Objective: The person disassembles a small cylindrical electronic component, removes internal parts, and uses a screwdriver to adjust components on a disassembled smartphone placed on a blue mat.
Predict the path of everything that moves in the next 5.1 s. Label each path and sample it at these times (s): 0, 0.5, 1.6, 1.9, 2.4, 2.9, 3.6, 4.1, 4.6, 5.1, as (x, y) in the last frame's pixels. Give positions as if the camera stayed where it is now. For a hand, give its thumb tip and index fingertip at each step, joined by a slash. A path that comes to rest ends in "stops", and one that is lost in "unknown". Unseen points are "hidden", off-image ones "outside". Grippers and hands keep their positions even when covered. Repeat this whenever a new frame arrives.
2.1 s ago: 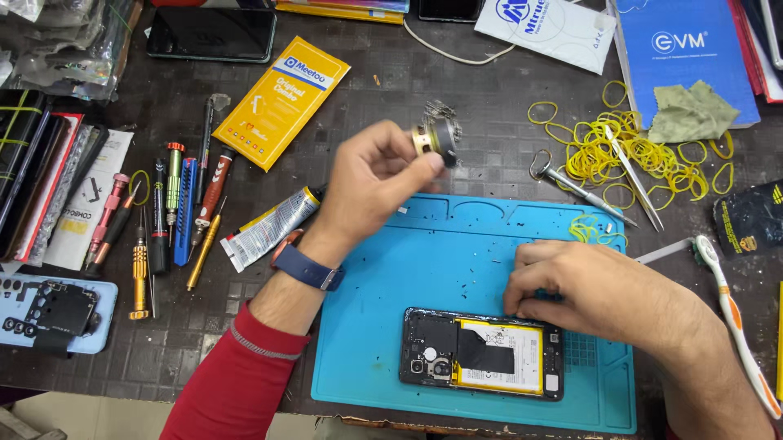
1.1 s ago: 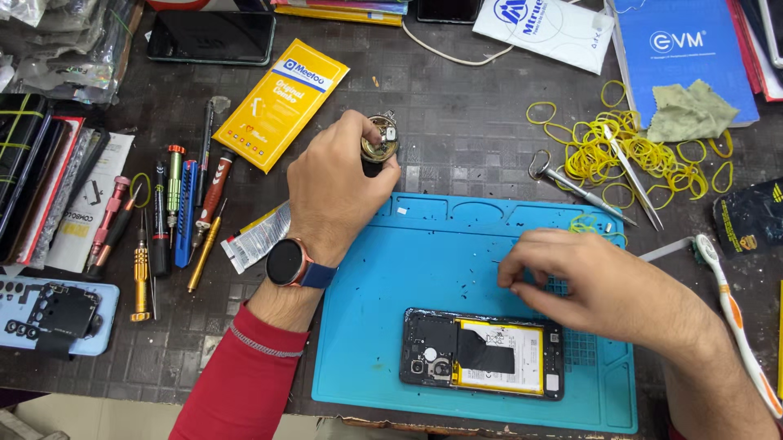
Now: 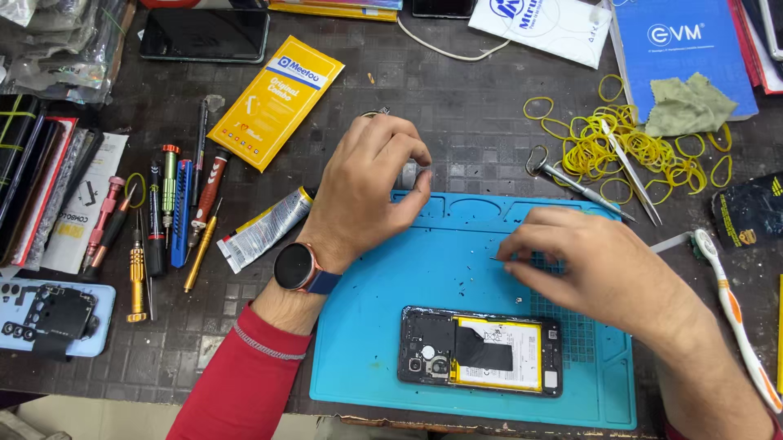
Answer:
left hand: (425, 173)/(420, 161) (416, 164)/(412, 156) (313, 107)/(321, 94) (313, 106)/(318, 94) (345, 118)/(345, 107) (411, 155)/(410, 139) (442, 178)/(438, 167) (507, 258)/(509, 236) (504, 243)/(506, 235) (502, 241)/(505, 233)
right hand: (510, 275)/(508, 257) (503, 270)/(500, 257) (401, 124)/(407, 113) (376, 118)/(382, 105) (457, 170)/(455, 157) (534, 303)/(527, 289) (517, 299)/(509, 280) (526, 248)/(531, 230) (518, 243)/(526, 230) (516, 246)/(524, 231)

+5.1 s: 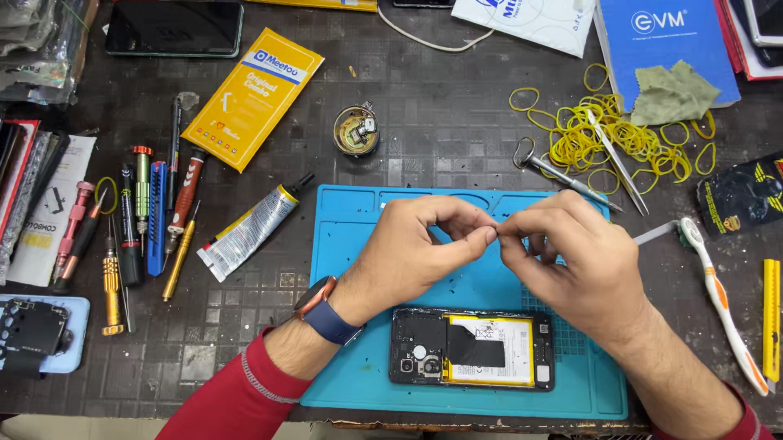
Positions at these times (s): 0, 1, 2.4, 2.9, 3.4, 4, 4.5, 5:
left hand: (489, 237)/(492, 228) (486, 233)/(488, 225) (487, 243)/(485, 232) (426, 251)/(426, 244) (429, 252)/(424, 245) (431, 236)/(413, 225) (426, 236)/(425, 228) (420, 245)/(422, 232)
right hand: (503, 241)/(510, 226) (512, 238)/(523, 226) (509, 253)/(519, 235) (525, 233)/(538, 221) (525, 233)/(535, 222) stops

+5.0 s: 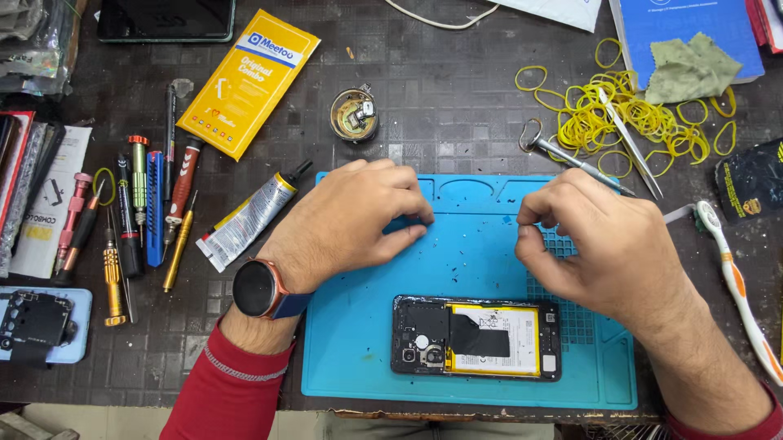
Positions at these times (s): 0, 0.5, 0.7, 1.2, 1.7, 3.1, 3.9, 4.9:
left hand: (419, 235)/(422, 223) (429, 229)/(423, 218) (437, 240)/(431, 232) (433, 245)/(424, 237) (408, 196)/(400, 189) (349, 103)/(339, 97) (373, 113)/(363, 108) (487, 239)/(490, 223)
right hand: (524, 227)/(534, 215) (525, 230)/(534, 216) (524, 231)/(534, 216) (521, 233)/(531, 219) (523, 230)/(532, 217) (529, 226)/(540, 214) (532, 226)/(539, 213) (507, 234)/(515, 218)

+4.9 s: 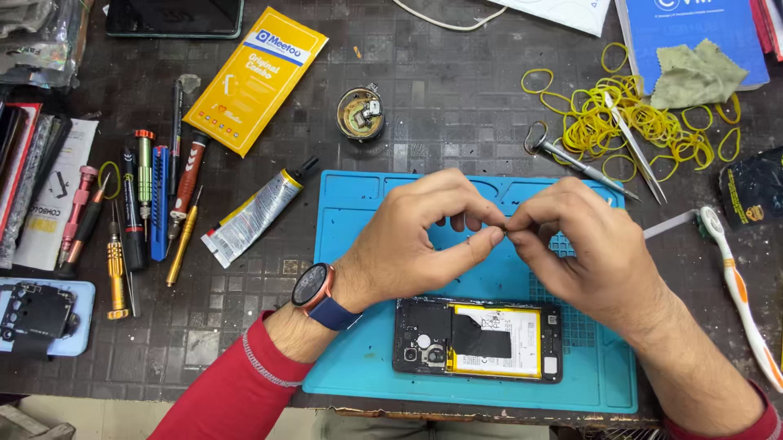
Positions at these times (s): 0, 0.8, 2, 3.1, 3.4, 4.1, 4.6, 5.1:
left hand: (495, 239)/(498, 223) (496, 235)/(496, 226) (496, 244)/(493, 239) (447, 236)/(443, 223) (437, 234)/(437, 225) (429, 226)/(434, 216) (491, 258)/(496, 248) (455, 216)/(455, 209)
right hand: (514, 235)/(523, 219) (510, 238)/(526, 219) (511, 245)/(517, 230) (545, 223)/(545, 223) (544, 221)/(548, 222) (539, 223)/(546, 223) (497, 251)/(511, 236) (527, 218)/(533, 204)

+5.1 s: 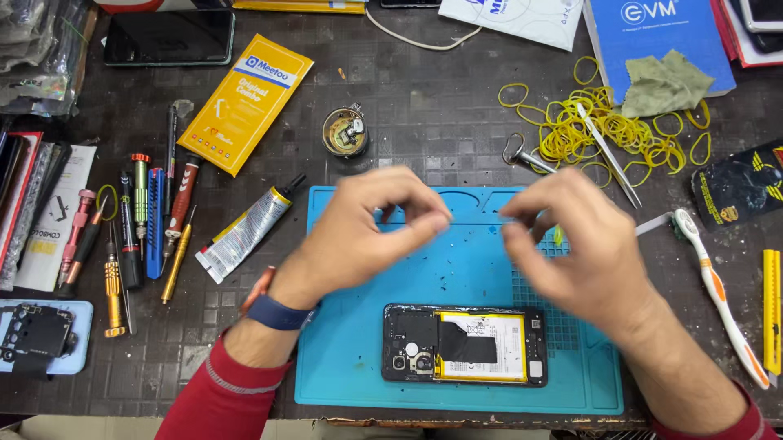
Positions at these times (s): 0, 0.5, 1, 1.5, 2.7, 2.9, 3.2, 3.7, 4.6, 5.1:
silver precision screwdriver: (538, 165) (547, 168) (582, 155) (490, 236) (518, 218) (526, 204) (537, 195) (540, 190) (540, 195) (575, 204)
tiny screw: hidden hidden hidden hidden (439, 241) (452, 244) (465, 243) (477, 240) (473, 245) (477, 238)
left hand: (440, 227)/(440, 220) (329, 135)/(324, 134) (328, 133)/(323, 136) (330, 135)/(325, 135) (344, 137)/(339, 131) (379, 160)/(378, 149) (444, 251)/(447, 225) (468, 265)/(462, 242) (468, 253)/(460, 241) (476, 249)/(468, 236)
right hand: (510, 226)/(514, 213) (558, 183)/(565, 172) (566, 171)/(578, 159) (480, 246)/(487, 229) (511, 227)/(523, 208) (518, 214)/(537, 192) (531, 196)/(555, 174) (528, 195)/(570, 145) (529, 200)/(585, 139) (528, 226)/(647, 164)

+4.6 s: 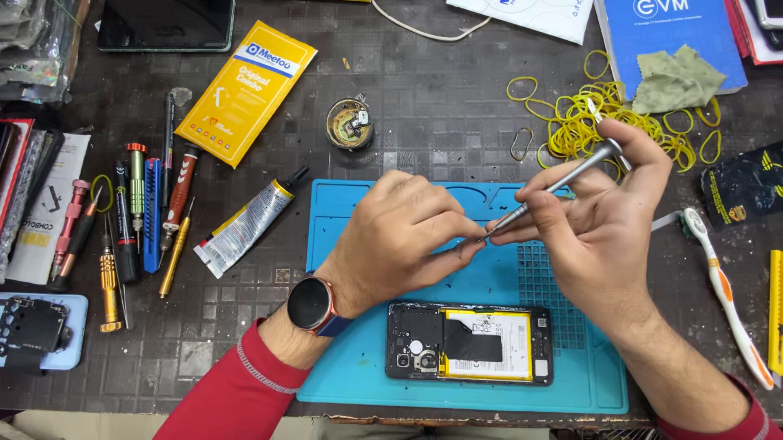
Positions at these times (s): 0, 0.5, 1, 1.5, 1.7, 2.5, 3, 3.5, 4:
silver precision screwdriver: (552, 189) (589, 199) (602, 214) (601, 244) (598, 227) (624, 329) (612, 330) (595, 338) (598, 344)
tiny screw: (481, 240) (486, 233) (493, 234) (499, 235) (493, 230) (549, 321) (546, 329) stops
left hand: (477, 248)/(469, 235) (485, 243)/(478, 230) (491, 247)/(483, 229) (492, 247)/(484, 225) (496, 258)/(487, 219) (476, 235)/(477, 220) stops
right hand: (539, 194)/(599, 133) (538, 221)/(665, 160) (544, 225)/(670, 174) (534, 239)/(672, 227) (541, 235)/(687, 199) (578, 325)/(680, 321) (574, 331)/(674, 320) (559, 339)/(647, 329) (566, 345)/(651, 333)

